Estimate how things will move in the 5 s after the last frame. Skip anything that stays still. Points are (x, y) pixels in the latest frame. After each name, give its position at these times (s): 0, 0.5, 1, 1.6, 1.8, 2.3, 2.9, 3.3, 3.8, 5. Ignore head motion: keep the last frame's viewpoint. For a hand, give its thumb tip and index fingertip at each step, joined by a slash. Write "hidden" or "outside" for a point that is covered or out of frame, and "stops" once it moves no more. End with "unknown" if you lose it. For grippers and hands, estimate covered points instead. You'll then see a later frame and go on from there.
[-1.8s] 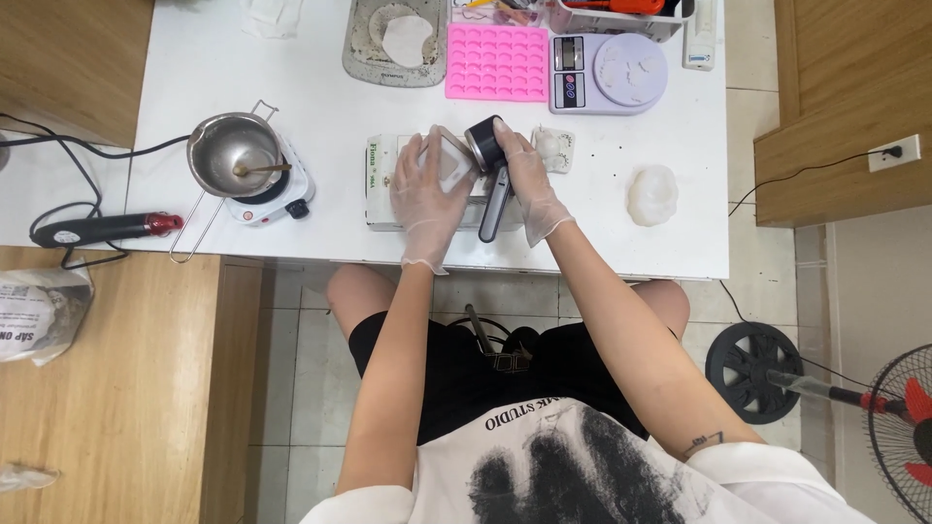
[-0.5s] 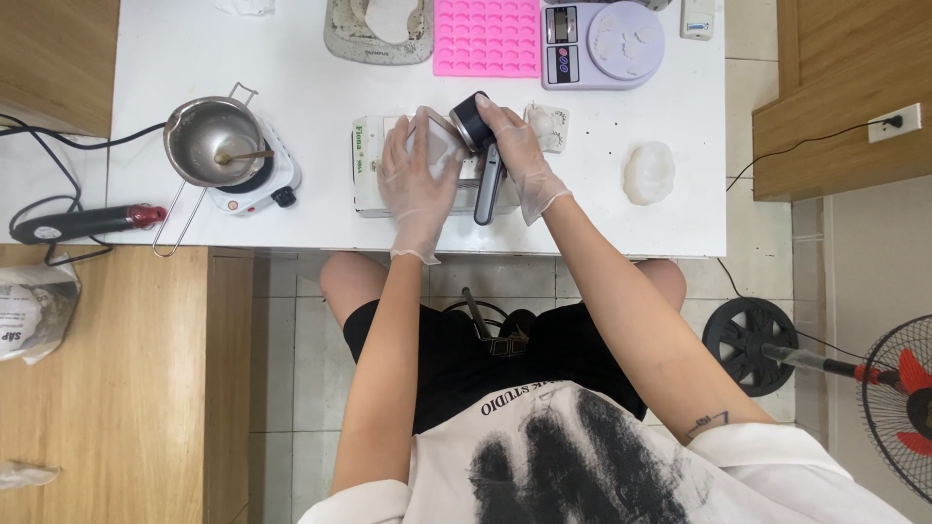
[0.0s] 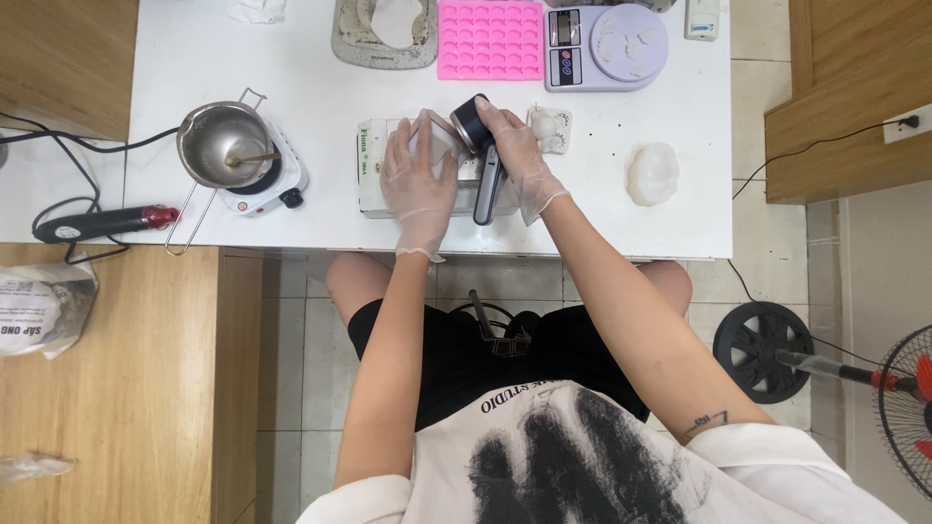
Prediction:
left hand: (452, 156)/(425, 113) (448, 167)/(398, 130) (458, 193)/(414, 149) (474, 167)/(432, 124) (475, 168)/(433, 126) (475, 168)/(432, 125) (461, 180)/(407, 117) (460, 171)/(408, 119) stops

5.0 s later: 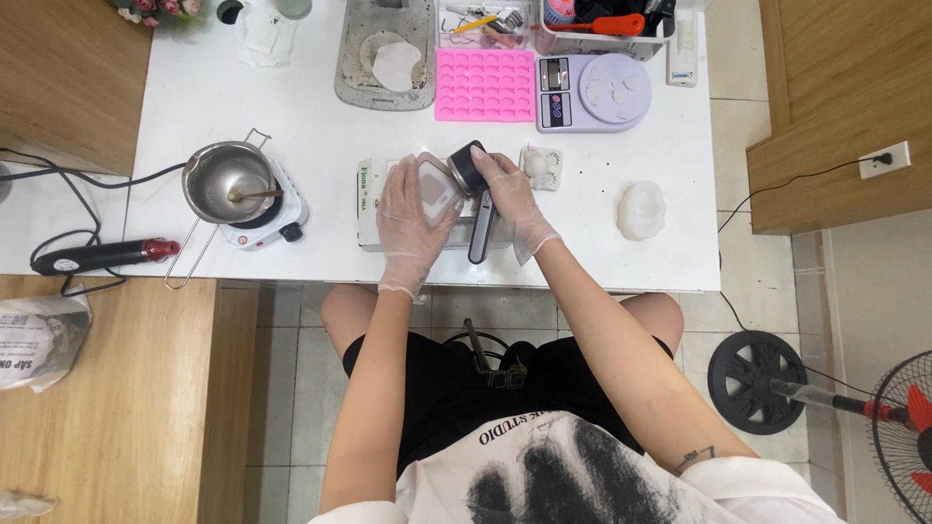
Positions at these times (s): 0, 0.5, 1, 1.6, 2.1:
left hand: (457, 204)/(409, 157) (457, 204)/(409, 157) (461, 218)/(413, 154) (466, 228)/(437, 171) (464, 229)/(439, 174)

